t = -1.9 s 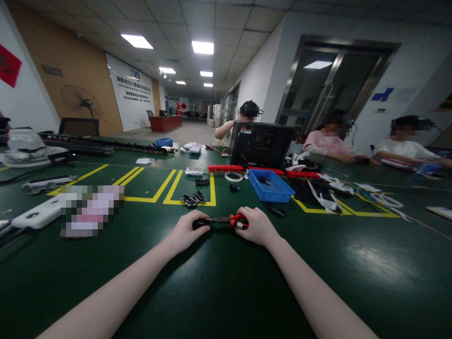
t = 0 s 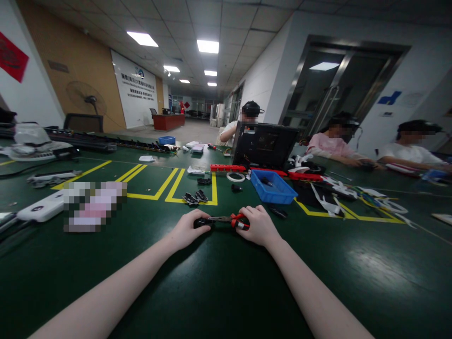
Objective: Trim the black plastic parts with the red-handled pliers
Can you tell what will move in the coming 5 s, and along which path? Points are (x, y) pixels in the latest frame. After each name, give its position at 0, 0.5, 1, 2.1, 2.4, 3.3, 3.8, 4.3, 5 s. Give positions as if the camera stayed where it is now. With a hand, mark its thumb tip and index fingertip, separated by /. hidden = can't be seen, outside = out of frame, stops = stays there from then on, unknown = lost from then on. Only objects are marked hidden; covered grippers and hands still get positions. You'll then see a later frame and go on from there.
right hand: (237, 225)/(240, 218) (237, 225)/(240, 219) (237, 225)/(238, 218) (239, 221)/(240, 209) (238, 222)/(238, 210) (236, 225)/(239, 220) stops

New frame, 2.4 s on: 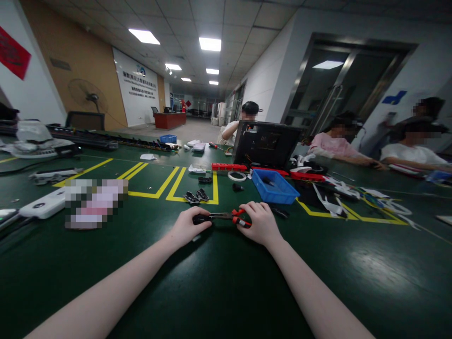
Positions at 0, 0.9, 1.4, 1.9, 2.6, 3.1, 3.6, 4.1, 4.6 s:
right hand: (239, 222)/(239, 209) (237, 225)/(241, 220) (237, 224)/(241, 216) (236, 224)/(239, 216) (231, 228)/(239, 219) (232, 227)/(240, 219) (231, 227)/(240, 219) (231, 227)/(239, 219) (232, 226)/(238, 216)

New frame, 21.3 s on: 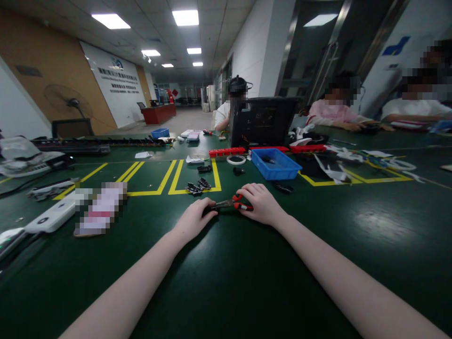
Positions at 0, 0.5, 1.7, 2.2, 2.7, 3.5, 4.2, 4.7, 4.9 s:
red-handled pliers: (236, 202) (242, 199) (241, 199) (244, 201) (244, 201) (246, 203) (244, 210) stops
right hand: (241, 208)/(237, 195) (246, 204)/(242, 194) (236, 206)/(234, 193) outside/(118, 314) (211, 214)/(206, 212) (247, 208)/(252, 198) (246, 215)/(249, 200) (246, 216)/(250, 203) (246, 217)/(250, 204)

